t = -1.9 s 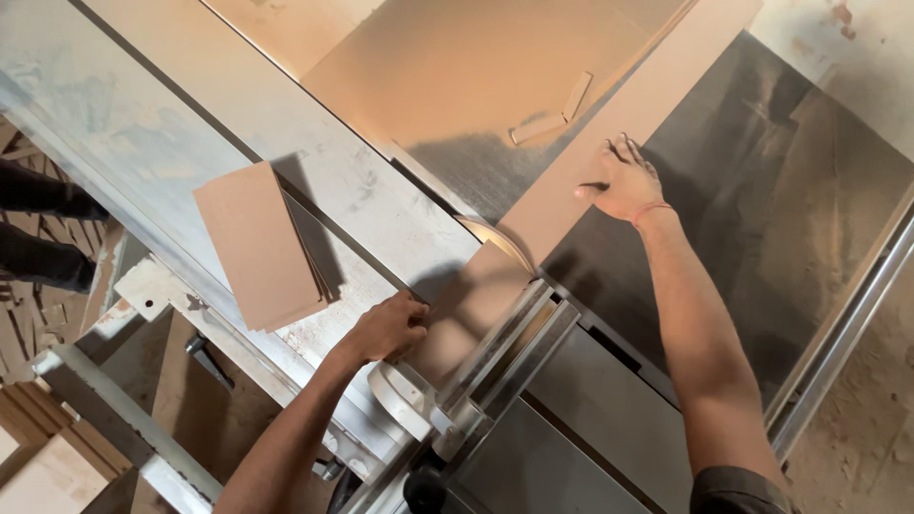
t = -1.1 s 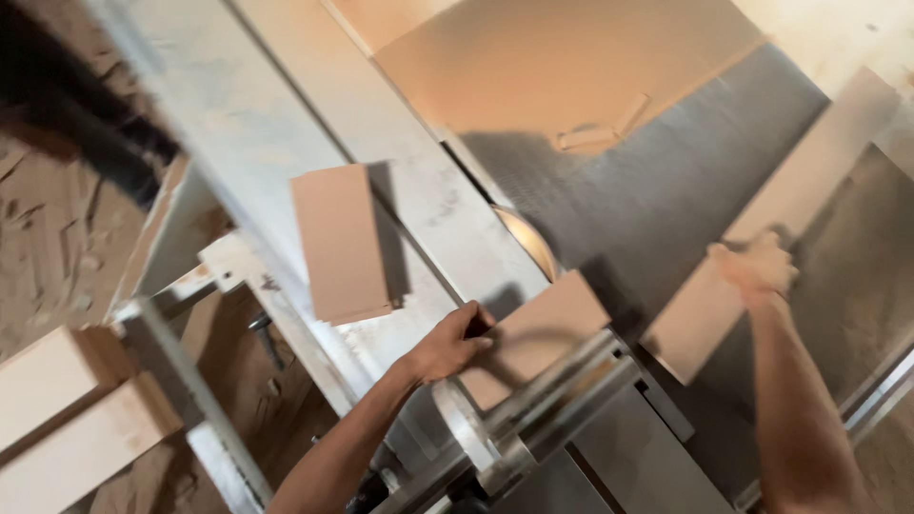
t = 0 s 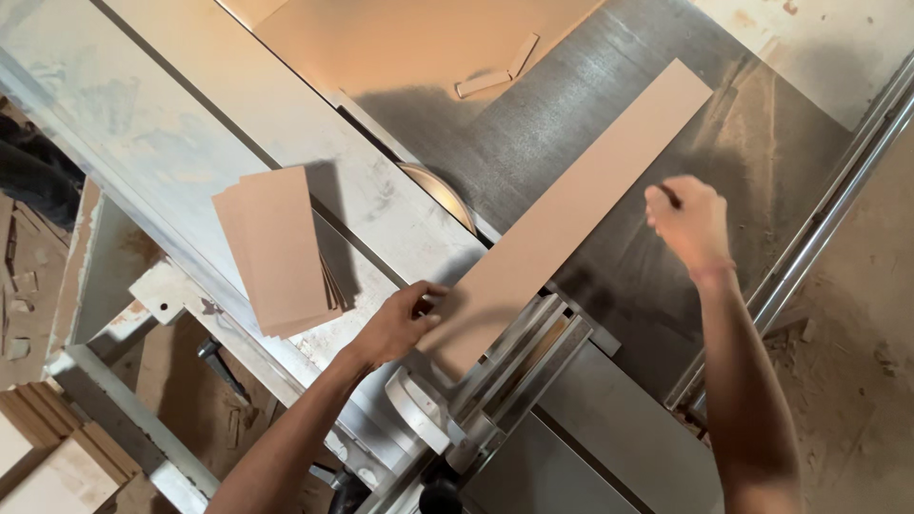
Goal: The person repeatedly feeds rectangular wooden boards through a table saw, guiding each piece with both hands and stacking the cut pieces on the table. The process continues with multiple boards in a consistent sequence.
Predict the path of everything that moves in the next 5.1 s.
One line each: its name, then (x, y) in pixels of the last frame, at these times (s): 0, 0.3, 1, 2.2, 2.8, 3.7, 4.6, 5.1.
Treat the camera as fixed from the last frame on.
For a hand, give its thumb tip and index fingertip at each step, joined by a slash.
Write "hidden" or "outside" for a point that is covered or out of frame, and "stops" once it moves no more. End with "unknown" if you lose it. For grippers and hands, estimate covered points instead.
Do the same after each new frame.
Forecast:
long MDF board: (571, 214) (566, 214) (560, 214) (672, 229) (611, 238) (511, 262) (547, 197) (624, 242)
short cut MDF piece: hidden hidden hidden (367, 249) (256, 248) stops
sliding saw table with crosscut fence: (521, 371) (519, 364) (521, 359) (483, 382) (483, 382) (506, 357) (507, 365) (499, 345)
left hand: (438, 318)/(444, 292) (443, 335)/(431, 342) (436, 339)/(424, 327) (325, 286)/(317, 264) (399, 279)/(402, 271) (429, 333)/(427, 323) (435, 339)/(426, 331) (426, 324)/(419, 313)
right hand: (653, 193)/(655, 196) (603, 188)/(622, 156) (588, 207)/(609, 163) (641, 222)/(671, 226) (645, 231)/(635, 236) (578, 215)/(591, 172) (571, 207)/(591, 158) (643, 245)/(659, 186)

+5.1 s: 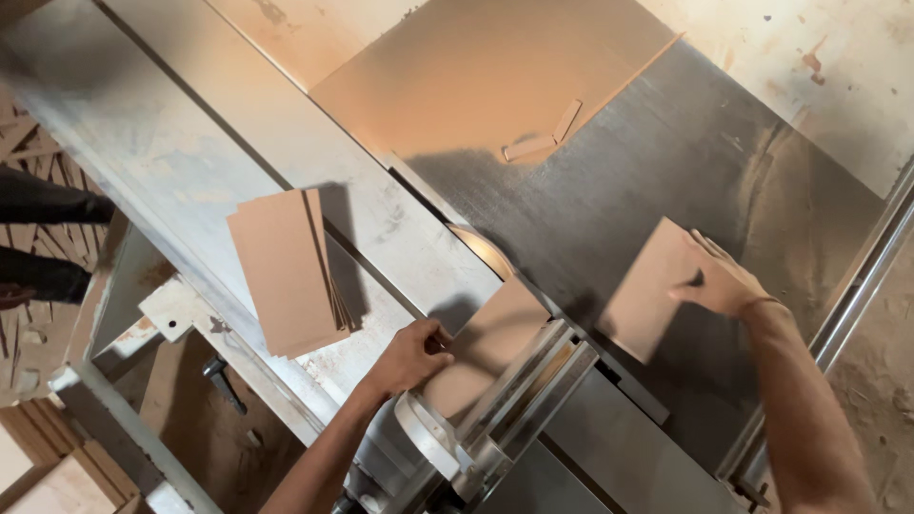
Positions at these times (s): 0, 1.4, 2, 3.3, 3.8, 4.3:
long MDF board: (653, 288) (537, 298) (491, 338) (483, 365) (441, 337) (259, 305)
short cut MDF piece: (486, 347) (291, 276) (291, 276) (291, 276) (291, 276) hidden
sliding saw table with crosscut fence: (526, 388) (528, 400) (533, 395) (527, 407) (495, 449) (522, 412)
left hand: (450, 361)/(443, 349) (440, 342)/(442, 316) (456, 361)/(445, 351) (444, 363)/(442, 354) (403, 347)/(404, 323) (250, 319)/(209, 306)
right hand: (673, 293)/(690, 235) (586, 264)/(590, 249) (626, 373)/(620, 370) (479, 428)/(481, 423) (473, 448)/(473, 436) (499, 399)/(501, 383)

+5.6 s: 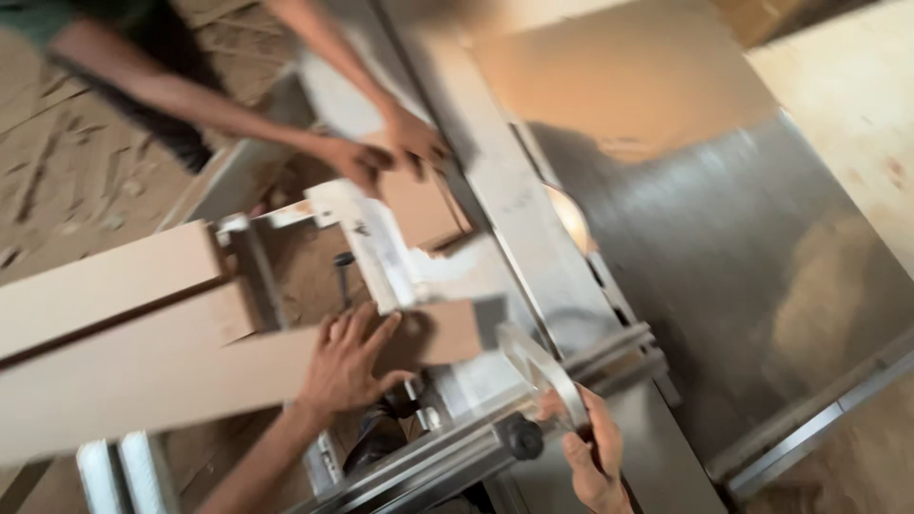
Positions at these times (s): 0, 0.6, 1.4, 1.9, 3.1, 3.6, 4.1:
long MDF board with logo: (243, 378) (478, 359) (509, 350) (456, 305) (806, 283) (742, 226) (732, 217)
sliding saw table with crosscut fence: (578, 388) (599, 368) (588, 363) (615, 368) hidden (611, 359) (610, 347)
curved metal flip stop: (543, 374) (553, 362) (515, 349) stops
left hand: (404, 374)/(393, 312) (410, 376)/(391, 359) (418, 377)/(393, 366) (361, 346)/(346, 338) (643, 352)/(634, 339) (556, 301)/(559, 287) (545, 302)/(544, 289)
right hand: (574, 427)/(566, 385) (571, 432)/(566, 370) (558, 335)/(570, 338) (590, 315)/(588, 307) (729, 320)/(728, 317) (726, 234)/(761, 217) (703, 251)/(745, 222)

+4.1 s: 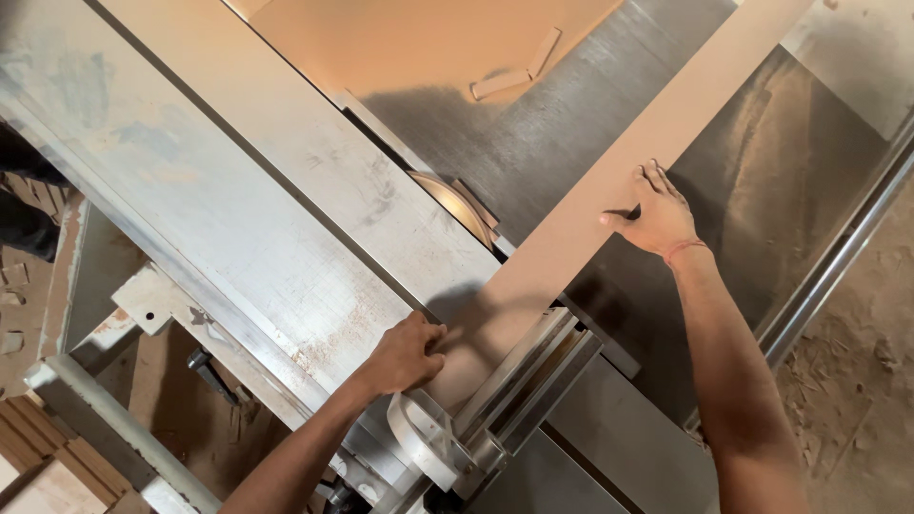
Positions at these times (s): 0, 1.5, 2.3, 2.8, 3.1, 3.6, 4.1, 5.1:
long MDF board with logo: (614, 193) (716, 149) (607, 191) (606, 192) (596, 195) (640, 136) (684, 167) (663, 215)
short cut MDF piece: hidden (477, 329) (278, 261) (278, 261) (278, 261) (278, 261) (278, 261) hidden
short cut MDF piece: hidden hidden hidden hidden hidden (474, 332) (465, 332) (271, 259)
sliding saw table with crosscut fence: (526, 383) (521, 381) (514, 393) (517, 381) (517, 375) (514, 382) (506, 385) (502, 396)
left hand: (439, 359)/(437, 336) (436, 342)/(438, 321) (439, 320)/(444, 295) (431, 352)/(434, 331) (435, 354)/(422, 342) (438, 356)/(424, 347) (430, 355)/(414, 345) (421, 325)/(425, 312)
right hand: (602, 219)/(640, 168) (667, 211)/(719, 204) (628, 249)/(622, 263) (602, 211)/(632, 168) (594, 215)/(624, 165) (589, 209)/(621, 158) (633, 214)/(672, 206) (693, 243)/(686, 272)

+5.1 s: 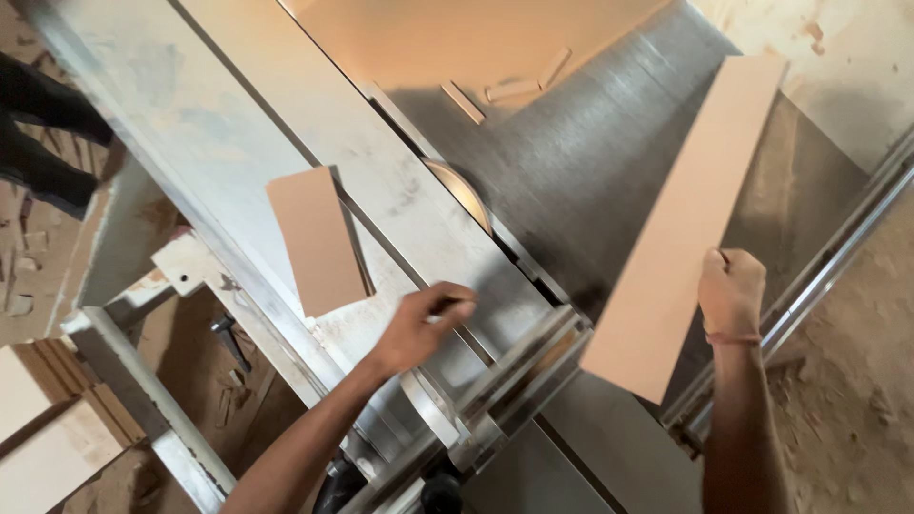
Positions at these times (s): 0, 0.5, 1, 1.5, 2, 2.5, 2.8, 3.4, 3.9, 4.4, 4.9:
long MDF board with logo: (688, 226) (616, 219) (593, 230) (590, 229) (630, 181) (681, 208) (705, 242) (710, 253) (555, 268) (546, 266) (540, 267)
short cut MDF piece: hidden hidden hidden hidden (492, 321) (489, 322) (504, 304) (320, 231) stops
sliding saw table with crosscut fence: (521, 378) (521, 378) (537, 368) (536, 366) (531, 367) (530, 365) (534, 372) (532, 371) (532, 371) (539, 360) (533, 360)
left hand: (460, 305)/(463, 295) (492, 316)/(493, 291) (454, 335)/(450, 324) (445, 342)/(438, 334) (449, 345)/(439, 341) (454, 333)/(450, 326) (453, 320)/(457, 293) (308, 259)/(289, 236) (473, 307)/(478, 285) (454, 334)/(456, 322) (450, 329)/(443, 322)
right hand: (715, 253)/(707, 280) (653, 253)/(642, 267) (619, 214)/(643, 177) (613, 223)/(630, 182) (609, 222)/(626, 182) (680, 231)/(675, 209) (670, 232)/(735, 232) (741, 259)/(735, 265) (663, 253)/(650, 255) (618, 229)/(634, 188) (608, 230)/(624, 186)

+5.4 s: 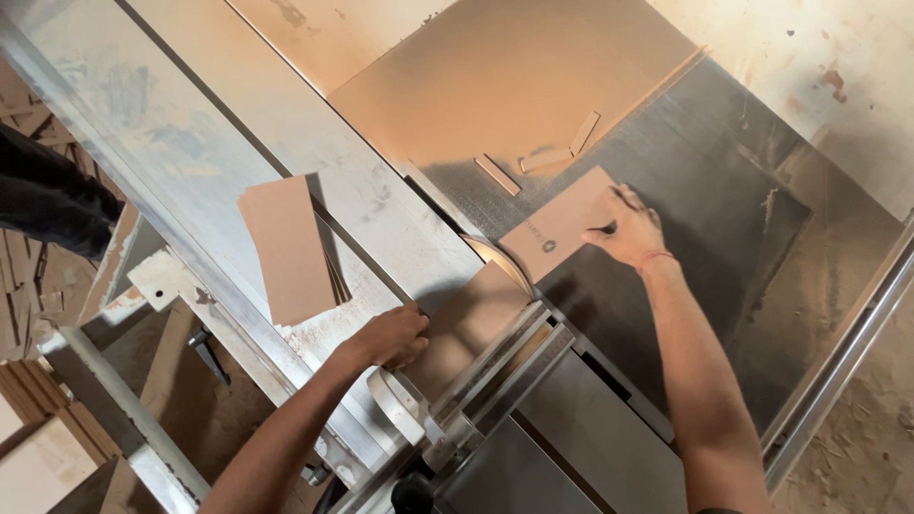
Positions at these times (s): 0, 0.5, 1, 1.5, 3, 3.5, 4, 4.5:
long MDF board with logo: (560, 224) (633, 281) (612, 269) (608, 242) (469, 328) (463, 341) (447, 327) (289, 259)
short cut MDF piece: (466, 328) (461, 329) (307, 242) (281, 253) (281, 253) (281, 253) (281, 253) hidden
sliding saw table with crosscut fence: (500, 374) (498, 369) (495, 378) (495, 378) (503, 373) (500, 387) (465, 386) (473, 408)
left hand: (423, 341)/(416, 339) (430, 342)/(421, 328) (276, 268)/(264, 254) (304, 275)/(304, 271) (434, 344)/(436, 315) (441, 344)/(435, 320) (420, 330)/(427, 308) (266, 275)/(251, 253)
right hand: (586, 236)/(611, 187) (655, 285)/(675, 227) (614, 217)/(667, 214) (664, 226)/(679, 210) (443, 393)/(460, 387) (447, 396)/(459, 392) (431, 388)/(436, 387) (447, 391)/(454, 388)

